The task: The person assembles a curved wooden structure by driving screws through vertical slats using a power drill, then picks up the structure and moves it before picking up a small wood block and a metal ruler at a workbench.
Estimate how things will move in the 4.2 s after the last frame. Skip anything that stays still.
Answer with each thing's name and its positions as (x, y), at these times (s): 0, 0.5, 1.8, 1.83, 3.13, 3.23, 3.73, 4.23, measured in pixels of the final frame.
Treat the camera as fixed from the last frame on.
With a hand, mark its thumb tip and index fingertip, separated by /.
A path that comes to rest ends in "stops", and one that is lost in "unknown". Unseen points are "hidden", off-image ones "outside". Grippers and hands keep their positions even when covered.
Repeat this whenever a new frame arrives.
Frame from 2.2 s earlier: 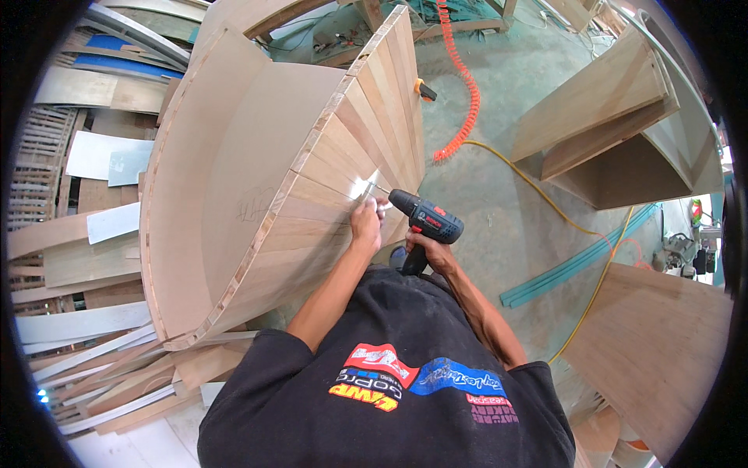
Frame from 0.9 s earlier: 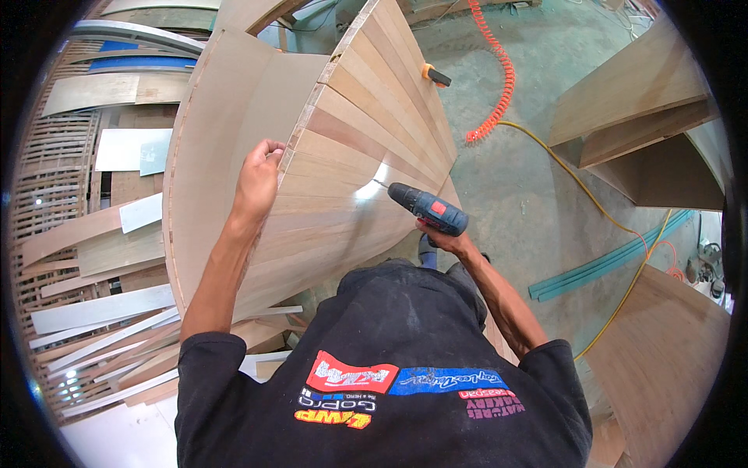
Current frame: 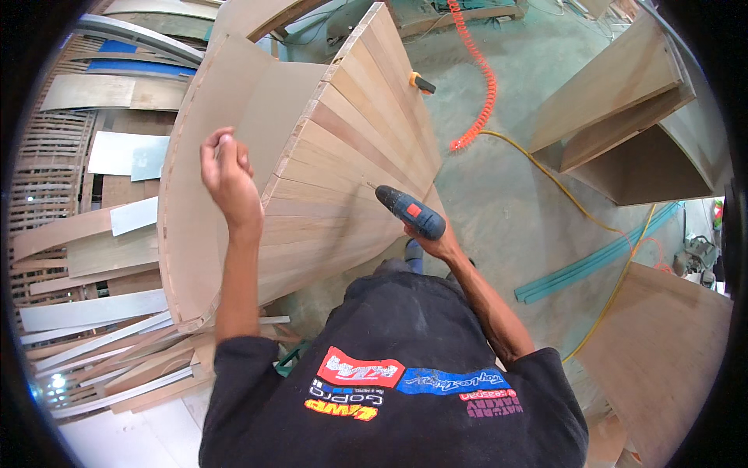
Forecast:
blue cordless drill: (411, 213) (474, 220) (449, 207) (449, 208) (457, 200) (459, 199) (456, 200) (450, 202)
handful of dark screws: hidden (397, 236) (407, 177) (407, 178) (412, 178) (412, 177) (406, 180) (404, 182)
left hand: (233, 138)/(239, 134) (394, 219)/(403, 215) (392, 168)/(399, 168) (393, 168)/(400, 168) (396, 163)/(405, 164) (396, 162)/(405, 163) (389, 164)/(401, 163) (386, 167)/(399, 164)
right hand: (410, 230)/(413, 221) (457, 241)/(461, 231) (445, 223)/(451, 216) (445, 223)/(452, 216) (446, 217)/(448, 209) (447, 217)/(449, 208) (443, 221)/(446, 211) (439, 221)/(442, 211)

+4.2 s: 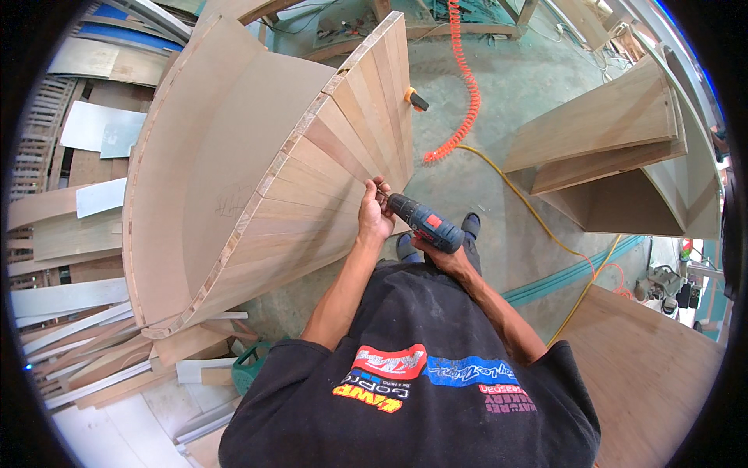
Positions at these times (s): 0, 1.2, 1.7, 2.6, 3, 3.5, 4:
right hand: (414, 242)/(418, 231) (403, 234)/(408, 226) stops

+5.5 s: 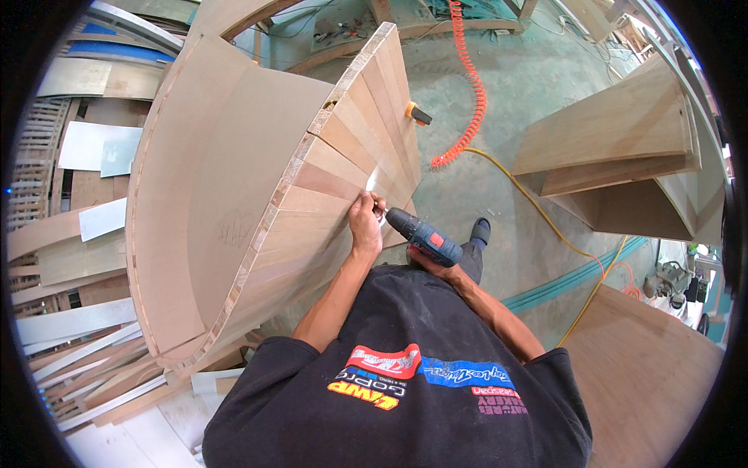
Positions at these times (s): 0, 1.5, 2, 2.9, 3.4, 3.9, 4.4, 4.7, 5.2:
handful of dark screws: (379, 211) (378, 210) (378, 210) hidden hidden hidden hidden hidden (371, 251)
left hand: (366, 191)/(376, 196) (366, 189)/(375, 195) (365, 190)/(376, 197) (370, 243)/(377, 257) (316, 182)/(303, 181) (319, 186)/(302, 193) (317, 187)/(302, 193) (315, 177)/(302, 187) (373, 239)/(378, 235)
right hand: (409, 254)/(413, 245) (409, 252)/(416, 245) (409, 253)/(415, 247) (409, 250)/(416, 248) (407, 253)/(416, 252) (407, 250)/(414, 249) (406, 248)/(414, 247) (404, 245)/(409, 243) (429, 259)/(432, 255)

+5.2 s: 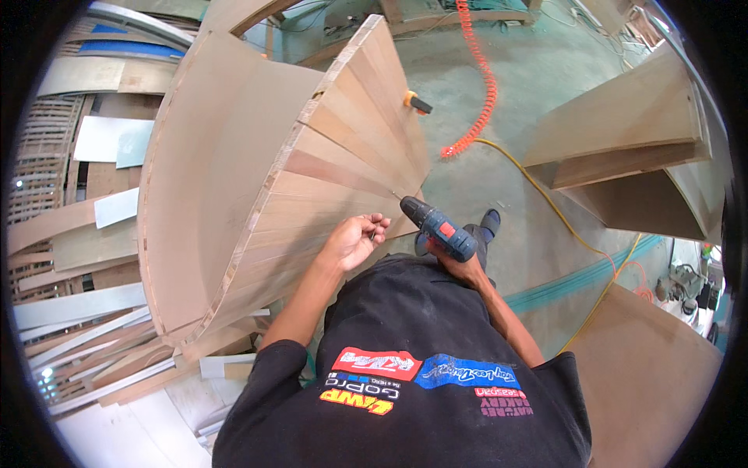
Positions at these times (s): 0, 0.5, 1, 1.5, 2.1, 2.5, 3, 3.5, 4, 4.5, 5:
blue cordless drill: (441, 229) (475, 233) (463, 231) (459, 228) (465, 225) (465, 230) (471, 230) (453, 209) (443, 204) (444, 201) (446, 198)
handful of dark screws: (372, 233) (407, 196) (410, 197) (402, 208) (407, 209) (406, 215) (405, 208) (396, 190) (391, 181) hidden hidden
left hand: (374, 221)/(379, 218) (407, 180)/(411, 175) (406, 183)/(410, 179) (402, 188)/(408, 193) (405, 196)/(410, 197) (407, 194)/(412, 203) (414, 185)/(414, 196) (392, 164)/(398, 173) (384, 158)/(393, 168) (388, 154)/(394, 163) (388, 149)/(397, 159)
right hand: (430, 244)/(434, 241) (457, 250)/(462, 241) (450, 247)/(454, 241) (448, 247)/(452, 239) (454, 246)/(458, 237) (453, 250)/(457, 242) (453, 250)/(457, 242) (435, 229)/(436, 222) (426, 224)/(426, 215) (426, 220)/(426, 212) (427, 215)/(427, 207)

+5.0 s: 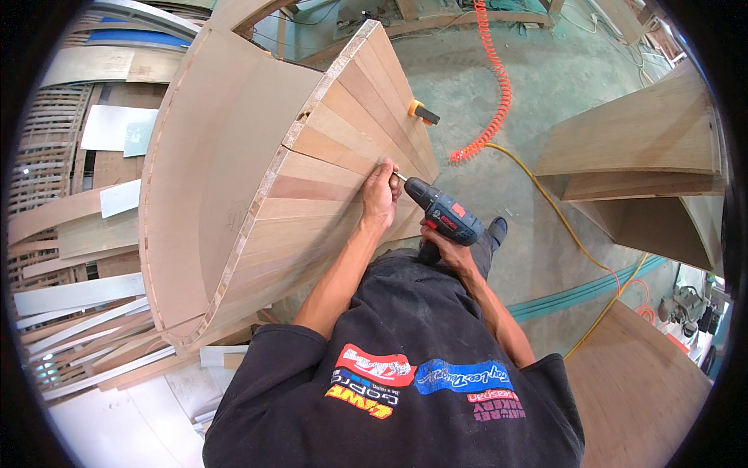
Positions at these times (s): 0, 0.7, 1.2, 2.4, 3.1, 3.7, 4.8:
blue cordless drill: (445, 213) (446, 210) (446, 211) (440, 208) (437, 197) (481, 194) (477, 182)
handful of dark screws: hidden hidden hidden hidden hidden (418, 211) (415, 160)
left hand: (387, 160)/(395, 170) (388, 160)/(396, 169) (388, 159)/(396, 168) (344, 111)/(304, 135) (329, 100)/(304, 126) (412, 196)/(419, 195) (401, 149)/(402, 140)
right hand: (425, 230)/(426, 221) (425, 228)/(427, 224) (426, 226)/(429, 225) (420, 224)/(425, 221) (429, 206)/(434, 201) (472, 213)/(473, 204) (467, 201)/(474, 200)

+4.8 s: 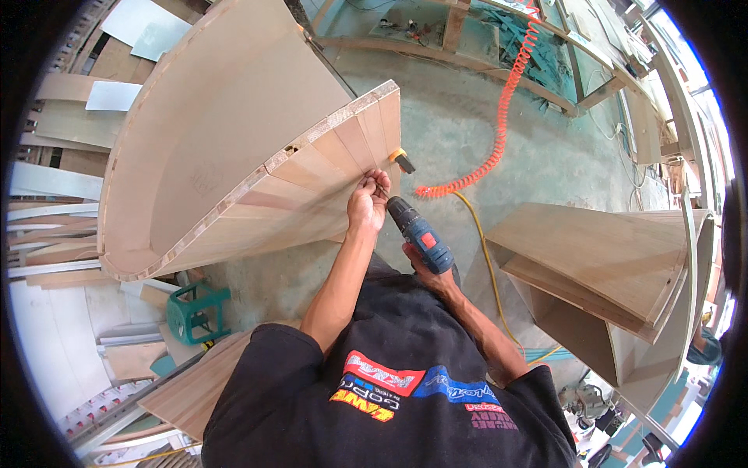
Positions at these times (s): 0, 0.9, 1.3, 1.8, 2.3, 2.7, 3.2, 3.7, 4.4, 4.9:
blue cordless drill: (421, 236) (407, 236) (403, 236) (406, 235) (406, 234) (407, 236) (407, 235) (406, 235) (416, 233) (417, 227)
left hand: (370, 177)/(374, 170) (370, 172)/(375, 173) (368, 171)/(373, 170) (370, 170)/(375, 170) (370, 170)/(375, 170) (371, 171)/(376, 170) (371, 171)/(376, 169) (370, 170)/(375, 170) (380, 170)/(384, 168) (382, 164)/(387, 161)
right hand: (405, 249)/(411, 249) (387, 249)/(393, 245) (387, 246)/(394, 239) (392, 243)/(398, 236) (393, 242)/(398, 233) (395, 244)/(399, 234) (395, 243)/(401, 234) (396, 243)/(402, 230) (407, 241)/(412, 231) (409, 237)/(414, 225)

